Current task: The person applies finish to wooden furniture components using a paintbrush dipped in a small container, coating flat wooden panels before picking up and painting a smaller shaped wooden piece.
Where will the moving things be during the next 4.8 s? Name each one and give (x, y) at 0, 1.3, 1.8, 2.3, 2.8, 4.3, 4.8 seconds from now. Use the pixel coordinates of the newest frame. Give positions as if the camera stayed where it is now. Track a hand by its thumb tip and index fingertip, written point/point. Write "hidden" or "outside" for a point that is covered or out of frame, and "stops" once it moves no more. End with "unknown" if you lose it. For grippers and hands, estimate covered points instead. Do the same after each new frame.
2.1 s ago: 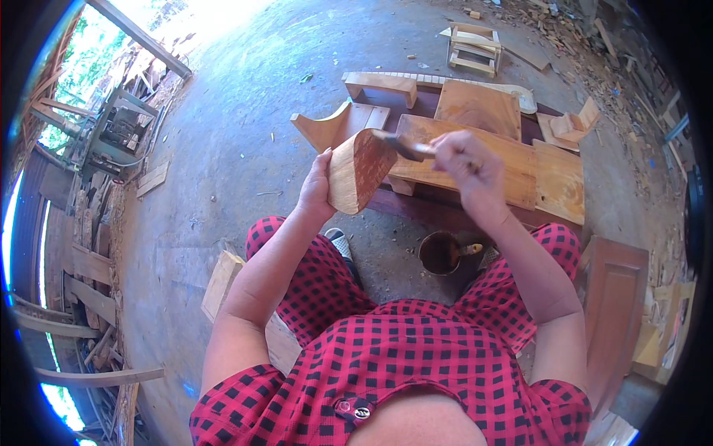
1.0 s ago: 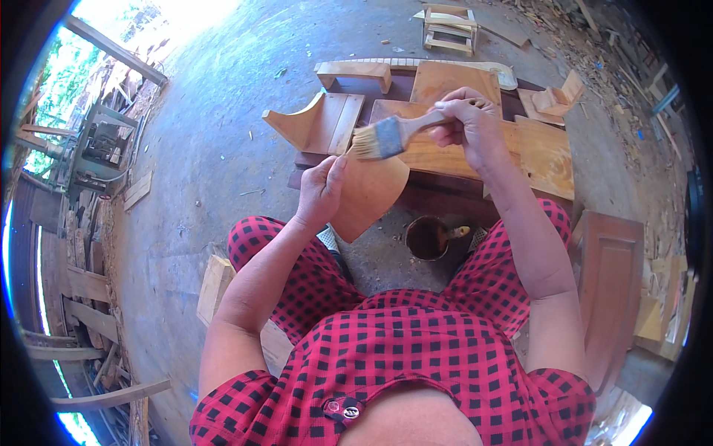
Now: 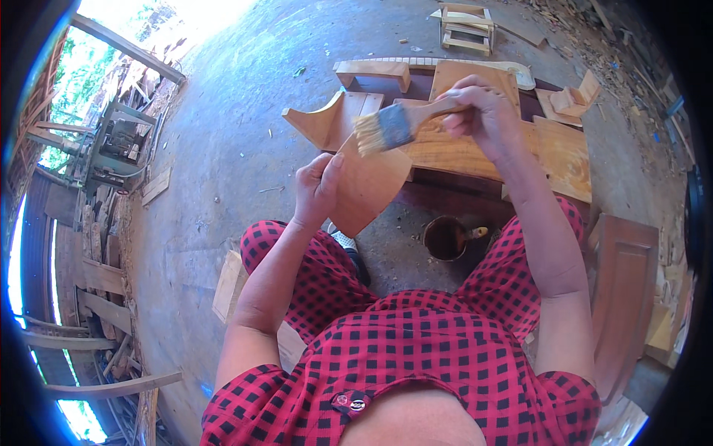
curved wooden block with drilled holes: (368, 185) (382, 135) (424, 118) (408, 132) (392, 147) (381, 159) (370, 155)
wide paintbrush with wooden handle: (414, 118) (427, 113) (387, 98) (420, 84) (463, 68) (456, 99) (449, 97)
left hand: (336, 158)/(342, 172) (344, 114)/(363, 116) (397, 114)/(377, 88) (396, 130)/(396, 102) (368, 145)/(384, 124) (363, 172)/(373, 129) (348, 163)/(363, 132)
right hand: (461, 90)/(458, 93) (431, 99)/(419, 88) (458, 90)/(437, 83) (443, 98)/(422, 91) (532, 52)/(506, 58) (479, 66)/(477, 68) (477, 65)/(476, 68)

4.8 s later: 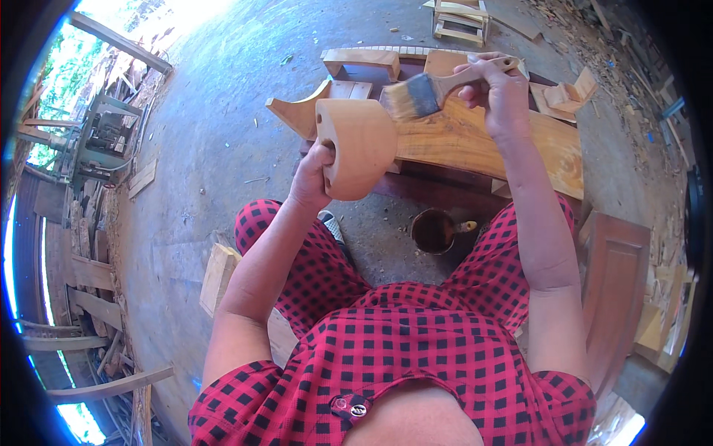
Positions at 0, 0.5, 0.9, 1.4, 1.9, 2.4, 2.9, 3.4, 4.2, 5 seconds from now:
curved wooden block with drilled holes: (356, 147) (343, 140) (357, 146) (346, 137) (368, 141) (360, 138) (348, 143) (353, 144) (348, 135) (355, 148)
wide paintbrush with wooden handle: (441, 88) (432, 89) (419, 102) (423, 103) (402, 135) (406, 136) (393, 138) (398, 137) (439, 92) (420, 102)
left hand: (333, 156)/(349, 123) (319, 141)/(333, 114) (333, 137)/(350, 116) (335, 128)/(342, 114) (353, 124)/(364, 118) (344, 119)/(336, 107) (346, 137)/(326, 110) (354, 144)/(332, 113) (337, 131)/(332, 109) (324, 141)/(344, 110)
right hand: (473, 56)/(472, 59) (469, 59)/(466, 57) (448, 73)/(446, 71) (449, 78)/(445, 77) (403, 143)/(389, 116) (402, 145)/(387, 116) (392, 155)/(375, 127) (393, 148)/(378, 126) (477, 66)/(468, 68) (457, 74)/(447, 74)

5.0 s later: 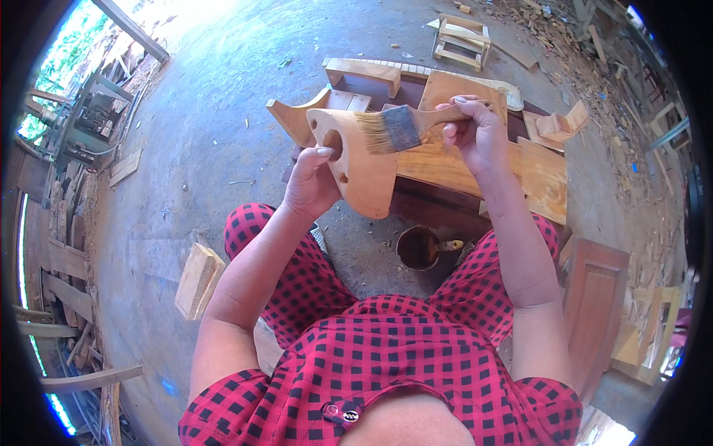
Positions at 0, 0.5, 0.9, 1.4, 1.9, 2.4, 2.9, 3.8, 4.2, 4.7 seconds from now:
curved wooden block with drilled holes: (356, 161) (366, 169) (308, 142) (311, 142) (320, 134) (344, 147) (358, 178) (356, 185) (352, 181) (359, 191)
wide paintbrush with wooden handle: (423, 122) (423, 121) (423, 217) (418, 240) (416, 249) (419, 245) (472, 214) (421, 199) (452, 201) (448, 230)
left hand: (328, 150)/(348, 122) (335, 158)/(357, 131) (267, 130)/(290, 115) (251, 133)/(277, 107) (268, 121)/(300, 97) (303, 125)/(336, 110) (326, 151)/(358, 148) (335, 159)/(364, 156) (320, 157)/(353, 151) (332, 161)/(362, 161)
right hand: (463, 99)/(453, 98) (463, 95)/(454, 95) (410, 193)/(414, 192) (413, 229)/(413, 231) (415, 243)/(417, 245) (417, 245)/(420, 248) (519, 184)/(504, 196) (476, 185)/(468, 189) (500, 182)/(490, 188) (479, 199)/(473, 205)

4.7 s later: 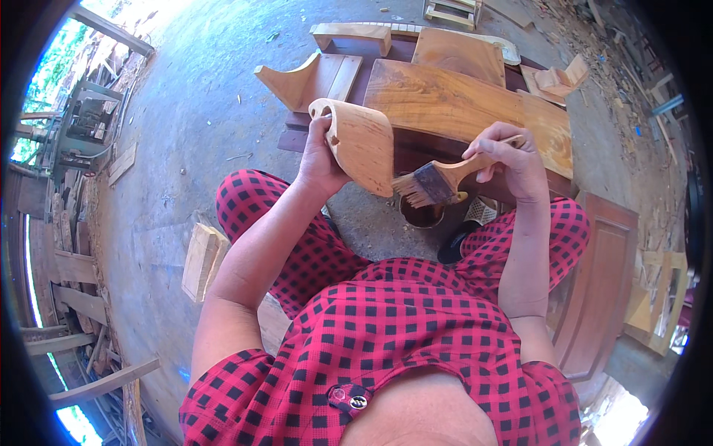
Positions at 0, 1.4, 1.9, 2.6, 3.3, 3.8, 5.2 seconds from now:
curved wooden block with drilled holes: (358, 144) (369, 158) (368, 157) (369, 162) (377, 166) (367, 162) (356, 147)
wide paintbrush with wooden handle: (455, 174) (424, 140) (456, 110) (428, 136) (466, 135) (471, 146) (418, 206)
left hand: (327, 115)/(359, 114) (347, 121)/(378, 125) (338, 123)/(372, 126) (350, 145)/(371, 133) (357, 168)/(379, 143) (346, 166)/(361, 132) (336, 125)/(352, 117)
right hand: (485, 139)/(479, 147) (473, 117)/(461, 121) (503, 102)/(492, 104) (488, 119)/(480, 124) (508, 113)/(503, 117) (493, 124)/(491, 131) (417, 200)/(420, 199)

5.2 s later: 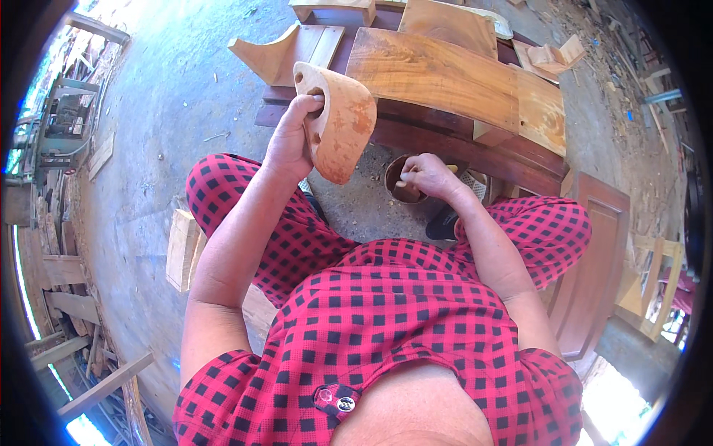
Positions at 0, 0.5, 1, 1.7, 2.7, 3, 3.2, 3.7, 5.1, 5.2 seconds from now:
curved wooden block with drilled holes: (338, 120) (345, 125) (362, 143) (368, 148) (368, 154) (368, 150) (361, 139) (347, 129) (316, 117) (330, 125)
wide paintbrush with wooden handle: (404, 182) (444, 153) (433, 114) (467, 118) (439, 114) (443, 95) (430, 108) (435, 99) (407, 113) (425, 86)
left hand: (315, 98)/(333, 88) (320, 107)/(339, 96) (343, 131)/(360, 107) (343, 149)/(365, 112) (360, 156)/(371, 123) (351, 143)/(367, 114) (338, 136)/(357, 104) (317, 123)/(339, 102) (278, 95)/(311, 82) (294, 99)/(327, 89)
right hand: (403, 175)/(406, 174) (464, 122)/(459, 133) (484, 92)/(476, 100) (505, 91)/(501, 98) (489, 88)/(481, 98) (499, 85)/(491, 89) (479, 92)/(473, 97) (482, 90)/(475, 92) (458, 96)/(450, 97) (474, 84)/(465, 84)

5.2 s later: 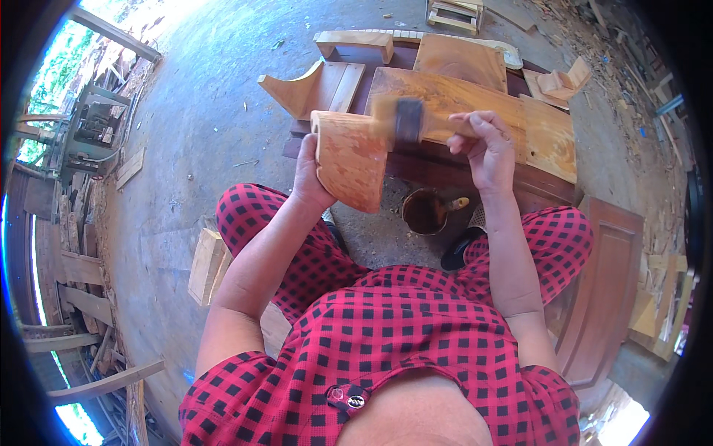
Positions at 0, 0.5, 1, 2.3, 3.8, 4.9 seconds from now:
curved wooden block with drilled holes: (350, 159) (342, 151) (372, 171) (366, 175) (358, 167) (344, 153)
wide paintbrush with wooden handle: (432, 123) (391, 175) (416, 128) (403, 138) (421, 167) (433, 112)
left hand: (317, 134)/(347, 126) (311, 128)/(340, 118) (349, 144)/(370, 143) (339, 139)/(366, 140) (331, 135)/(361, 135) (308, 128)/(340, 119)
right hand: (476, 119)/(468, 119) (432, 155)/(425, 155) (464, 127)/(455, 126) (454, 135)/(450, 134) (456, 152)/(451, 152) (477, 114)/(468, 116)

